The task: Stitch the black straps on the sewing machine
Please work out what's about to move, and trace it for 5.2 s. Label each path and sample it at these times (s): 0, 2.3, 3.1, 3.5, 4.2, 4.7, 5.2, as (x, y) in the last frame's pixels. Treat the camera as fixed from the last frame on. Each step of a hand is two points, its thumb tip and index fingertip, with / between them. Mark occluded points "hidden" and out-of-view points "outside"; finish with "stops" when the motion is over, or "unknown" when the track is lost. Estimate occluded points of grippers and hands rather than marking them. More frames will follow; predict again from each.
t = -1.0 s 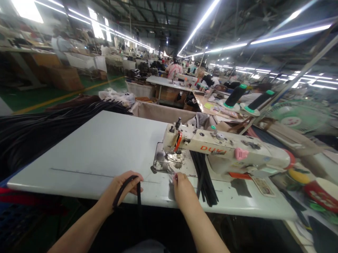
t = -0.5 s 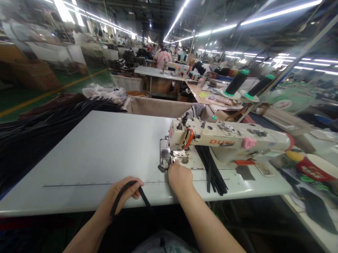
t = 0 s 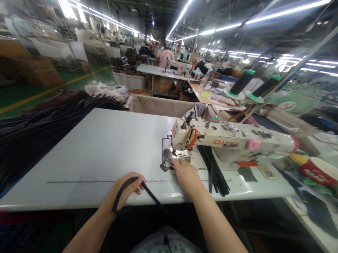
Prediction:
black strap: (143, 184) (152, 202) (150, 199) (151, 201) (157, 206) (145, 187) (152, 191)
pink thread snips: hidden (163, 198) (158, 207) (168, 196) (157, 201) (194, 174) (223, 154)
left hand: (143, 177)/(143, 182) (152, 183)/(150, 189) (148, 178)/(147, 190) (147, 177)/(147, 189) (148, 178)/(149, 188) (151, 177)/(147, 179) (153, 170)/(155, 179)
right hand: (176, 165)/(172, 164) (166, 199)/(170, 210) (164, 200)/(152, 203) (162, 196)/(162, 200) (160, 198)/(166, 208) unknown

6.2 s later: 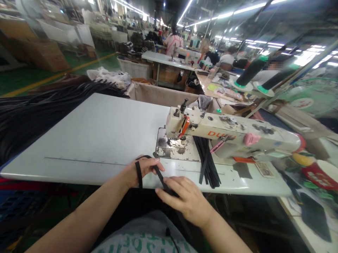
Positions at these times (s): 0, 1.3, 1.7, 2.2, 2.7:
black strap: (158, 172) (162, 160) (158, 154) (162, 144) (163, 149)
left hand: (159, 158)/(161, 168) (158, 151)/(160, 142) (153, 144)/(149, 143) (163, 136)/(165, 128) (163, 135)/(169, 131)
right hand: (170, 193)/(158, 189) (164, 184)/(162, 176) (162, 180)/(159, 169) (165, 170)/(164, 159) (165, 165)/(164, 153)

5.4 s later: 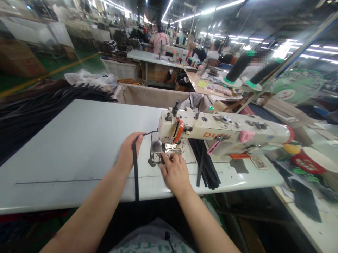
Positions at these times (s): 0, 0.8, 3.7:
black strap: (135, 153) (150, 166) (154, 161)
left hand: (141, 136)/(144, 136) (144, 172)/(150, 166) (117, 149)/(101, 140)
right hand: (160, 163)/(162, 151) (164, 163)/(167, 157) (238, 149)/(241, 145)

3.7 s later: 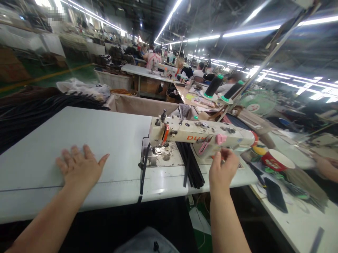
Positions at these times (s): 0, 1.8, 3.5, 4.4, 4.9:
bundle of black straps: (191, 166) (193, 171) (169, 190) (168, 182) (169, 182)
left hand: (108, 154)/(91, 146) (106, 155)/(105, 157) (151, 146)/(154, 144) unknown
right hand: (215, 148)/(218, 146) (184, 163)/(183, 166) (161, 196)/(161, 201) (160, 190)/(161, 197) (160, 189)/(161, 198)

